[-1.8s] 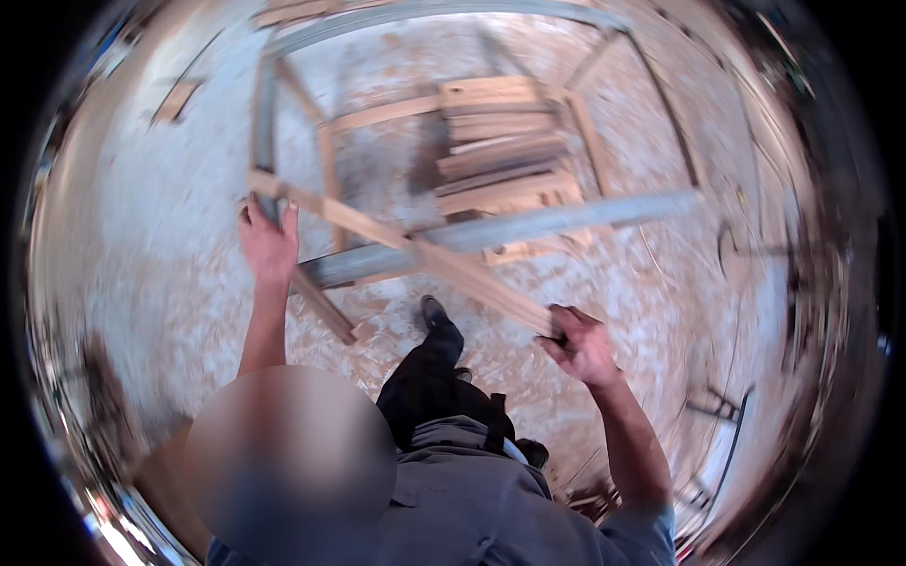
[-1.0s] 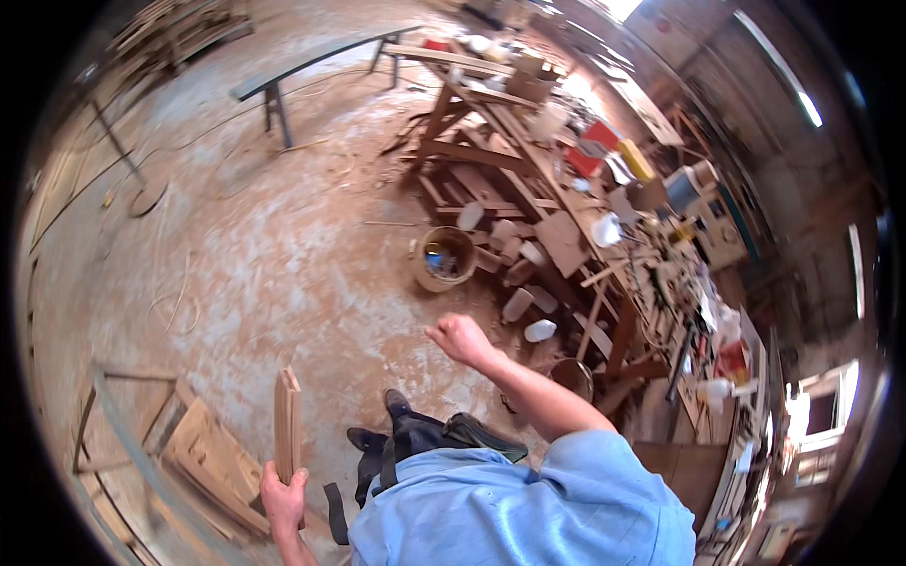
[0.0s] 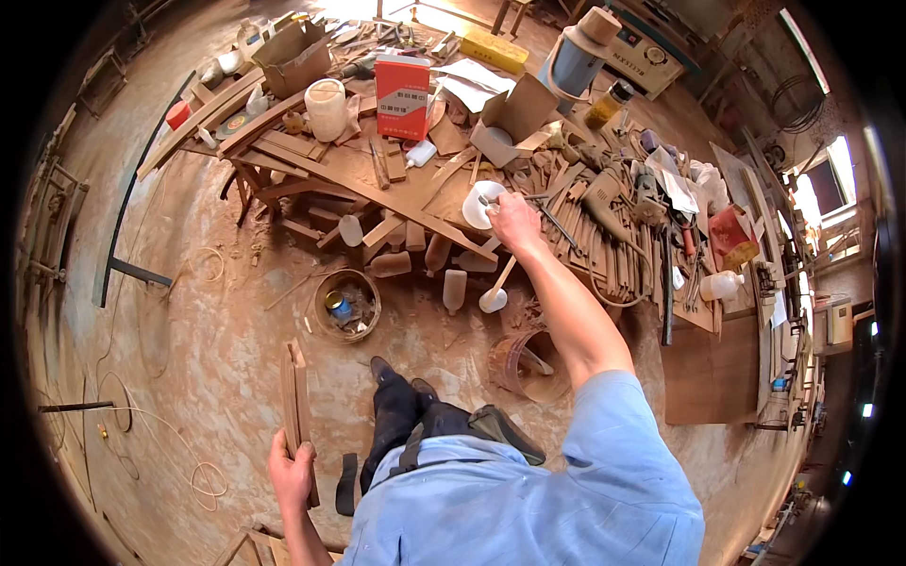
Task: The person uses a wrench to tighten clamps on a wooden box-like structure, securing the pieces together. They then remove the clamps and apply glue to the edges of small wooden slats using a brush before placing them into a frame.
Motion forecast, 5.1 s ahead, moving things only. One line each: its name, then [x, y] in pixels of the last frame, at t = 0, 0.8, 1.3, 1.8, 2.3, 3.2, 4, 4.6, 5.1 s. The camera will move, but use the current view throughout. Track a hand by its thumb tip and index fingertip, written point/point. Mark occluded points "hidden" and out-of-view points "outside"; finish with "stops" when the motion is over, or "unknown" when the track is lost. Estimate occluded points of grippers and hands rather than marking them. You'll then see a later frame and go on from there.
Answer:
grooved wooden slat with mitered ends: [296, 415] [330, 321] [402, 290] [408, 289] [414, 292] [422, 312] [420, 326] stops
long dark-handled glue brush: [487, 201] [487, 201] [507, 191] [518, 192] [519, 177] [514, 180] [515, 195] [508, 211] [501, 232]
left hand: [307, 441]/[298, 428] [333, 357]/[325, 341] [406, 327]/[389, 316] [411, 321]/[397, 310] [419, 318]/[410, 317] [428, 346]/[410, 333] [417, 359]/[417, 350] stops
right hand: [489, 211]/[501, 203] [485, 227]/[489, 235] [505, 197]/[501, 197] [524, 186]/[517, 196] [558, 166]/[552, 177] [509, 186]/[512, 197] [524, 185]/[520, 198] [536, 205]/[528, 214] [527, 237]/[518, 246]

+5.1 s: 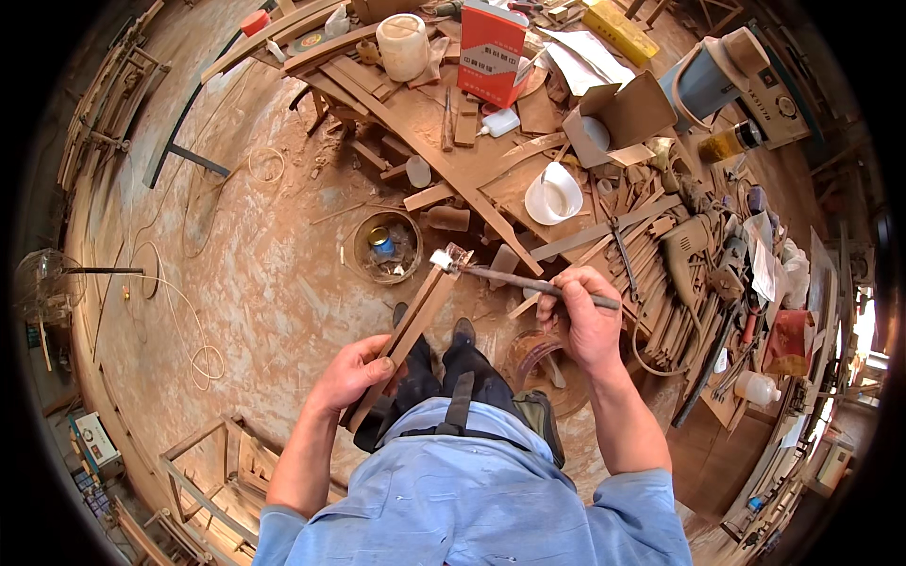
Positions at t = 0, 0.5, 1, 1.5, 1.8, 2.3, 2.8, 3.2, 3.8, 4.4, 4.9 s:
grooved wooden slat with mitered ends: [412, 325] [408, 326] [405, 327] [403, 322] [385, 305] [319, 269] [327, 265] [359, 257] [350, 260] [360, 264] [359, 267]
long dark-handled glue brush: [525, 282] [534, 284] [546, 284] [539, 270] [613, 216] [579, 208] [607, 199] [544, 260] [540, 281] stops
left hand: [393, 363]/[406, 352] [394, 362]/[405, 352] [394, 360]/[404, 351] [387, 360]/[397, 350] [370, 352]/[379, 332] [281, 266]/[296, 254] [300, 262]/[314, 249] [326, 253]/[343, 245] [330, 261]/[347, 249] [326, 263]/[342, 253] [325, 266]/[342, 258]
right hand: [568, 281]/[555, 286] [577, 282]/[565, 288] [593, 279]/[580, 286] [580, 264]/[571, 271] [636, 218]/[625, 219] [580, 208]/[581, 204] [640, 199]/[634, 206] [601, 239]/[580, 250] [561, 277]/[548, 279] [574, 272]/[557, 276] [579, 280]/[562, 279]

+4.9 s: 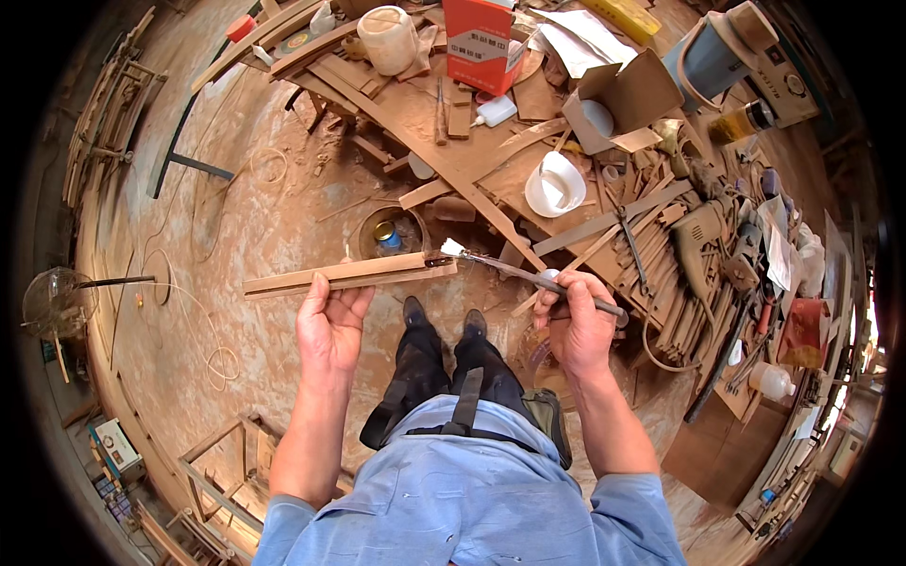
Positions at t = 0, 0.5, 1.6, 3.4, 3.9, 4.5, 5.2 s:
grooved wooden slat with mitered ends: [351, 275] [350, 281] [331, 286] [266, 348] [243, 507] outside outside
long dark-handled glue brush: [532, 279] [526, 287] [460, 331] [580, 194] hidden hidden hidden
left hand: [316, 275]/[333, 266] [311, 280]/[328, 272] [304, 287]/[318, 279] [277, 337]/[287, 318] [277, 455]/[273, 448] outside outside
right hand: [577, 283]/[560, 281] [567, 296]/[551, 291] [470, 367]/[466, 349] [618, 173]/[604, 178] [560, 255]/[553, 272] [336, 483]/[341, 478] outside

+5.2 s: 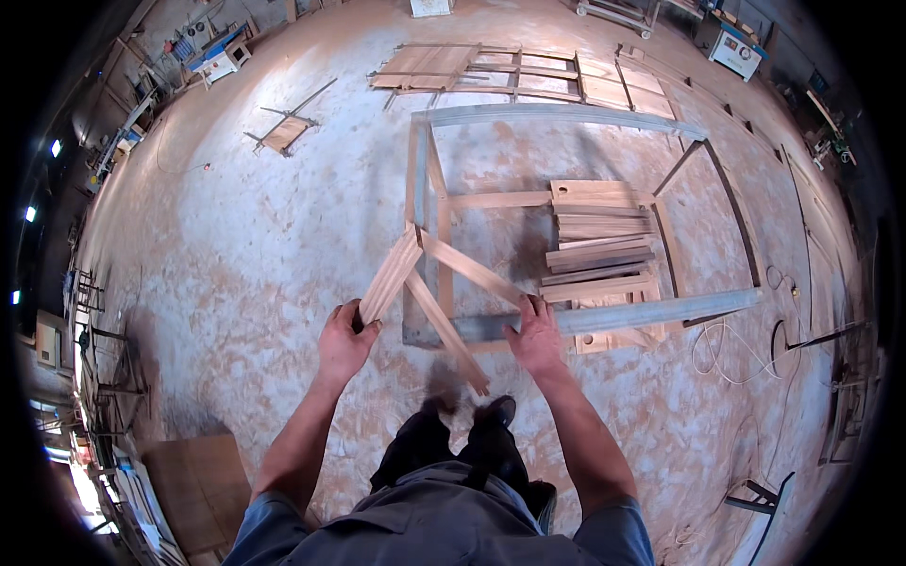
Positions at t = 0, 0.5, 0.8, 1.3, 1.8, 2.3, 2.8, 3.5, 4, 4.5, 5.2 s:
grooved wooden slat with mitered ends: [389, 279] [418, 140] [437, 121] [435, 133] hidden hidden hidden hidden hidden hidden hidden
grooved wooden slat with mitered ends: [474, 272] [465, 272] [520, 284] [532, 360] [593, 483] outside outside outside stops
left hand: [375, 326]/[363, 306] [412, 171]/[402, 168] [433, 145]/[424, 141] [484, 197]/[491, 192] [548, 504]/[571, 493] outside outside outside stops
right hand: [507, 328]/[525, 298] [509, 315]/[520, 296] [524, 368]/[546, 354] [472, 428]/[489, 425] [497, 550]/[513, 544] outside outside outside outside unknown

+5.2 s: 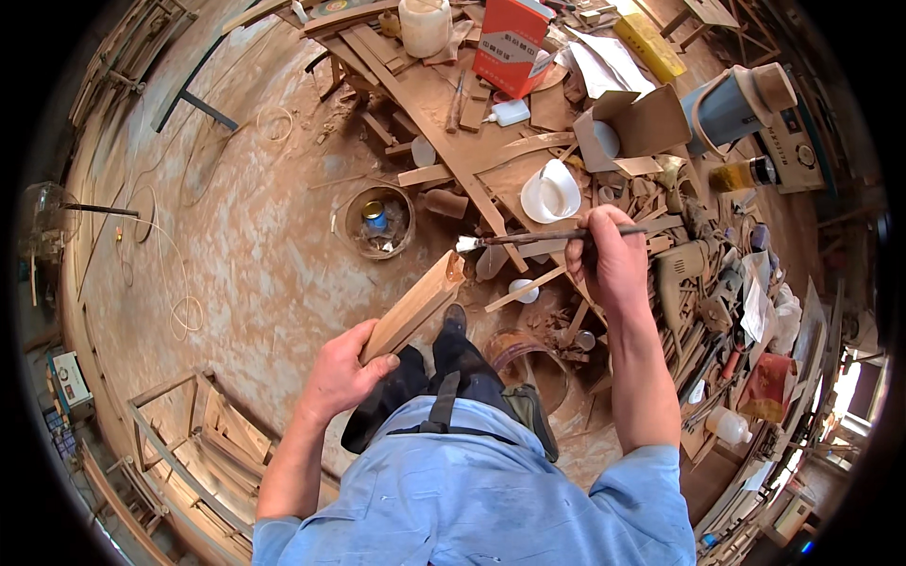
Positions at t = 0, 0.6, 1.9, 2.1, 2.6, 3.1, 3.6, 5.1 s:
grooved wooden slat with mitered ends: [406, 314] [390, 302] [383, 328] [386, 328] [383, 338] [387, 334] [386, 334] [279, 299]
long dark-handled glue brush: [551, 236] [486, 296] [517, 288] [523, 283] [522, 283] [528, 287] [505, 320] [607, 222]
left hand: [398, 361]/[384, 327] [388, 342]/[372, 318] [382, 361]/[377, 337] [383, 361]/[380, 339] [381, 368]/[388, 351] [384, 366]/[388, 348] [385, 363]/[385, 341] [277, 282]/[284, 282]
right hand: [590, 210]/[578, 226] [488, 313]/[497, 301] [552, 282]/[538, 284] [550, 286]/[539, 285] [560, 270]/[545, 277] [548, 283]/[539, 290] [519, 325]/[520, 329] [658, 227]/[638, 228]

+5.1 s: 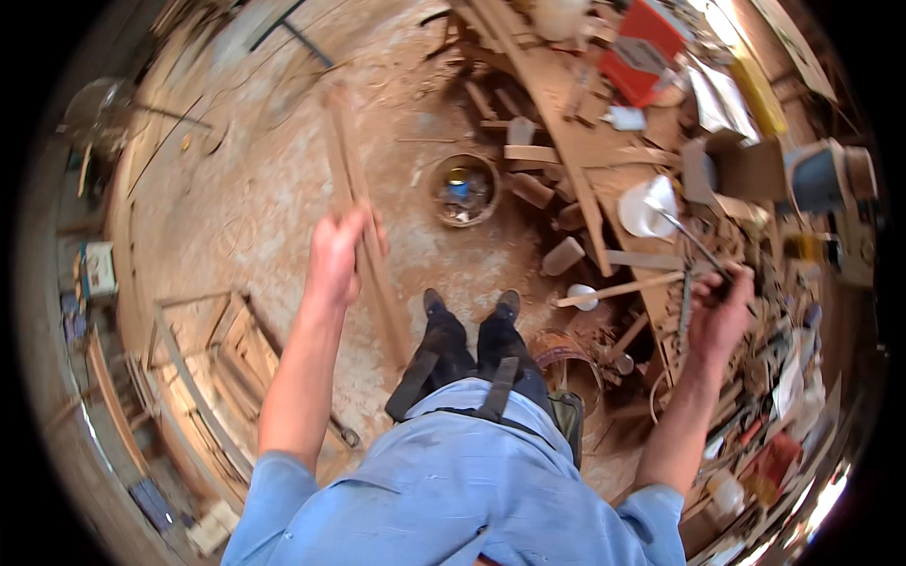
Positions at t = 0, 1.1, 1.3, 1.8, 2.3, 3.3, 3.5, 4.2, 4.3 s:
grooved wooden slat with mitered ends: hidden hidden hidden [248, 539] [248, 539] [246, 521] [244, 519] [242, 527] [241, 527]
grooved wooden slat with mitered ends: [362, 233] [302, 290] [289, 342] [271, 478] [265, 490] [243, 489] [240, 494] stops
long dark-handled glue brush: [701, 250] [682, 231] hidden hidden hidden hidden hidden hidden hidden
left hand: [366, 216]/[372, 218] [270, 285]/[287, 269] [277, 338]/[287, 329] [270, 484]/[268, 475] [279, 517]/[280, 512] [260, 516]/[261, 520] [260, 517]/[259, 519] [268, 528]/[261, 525] [269, 529]/[261, 526]
right hand: [742, 270]/[724, 266] [678, 247]/[664, 251] [512, 299]/[515, 272] [302, 485]/[283, 467] [280, 490]/[276, 485] [253, 498]/[244, 488] [250, 502]/[238, 491] stops

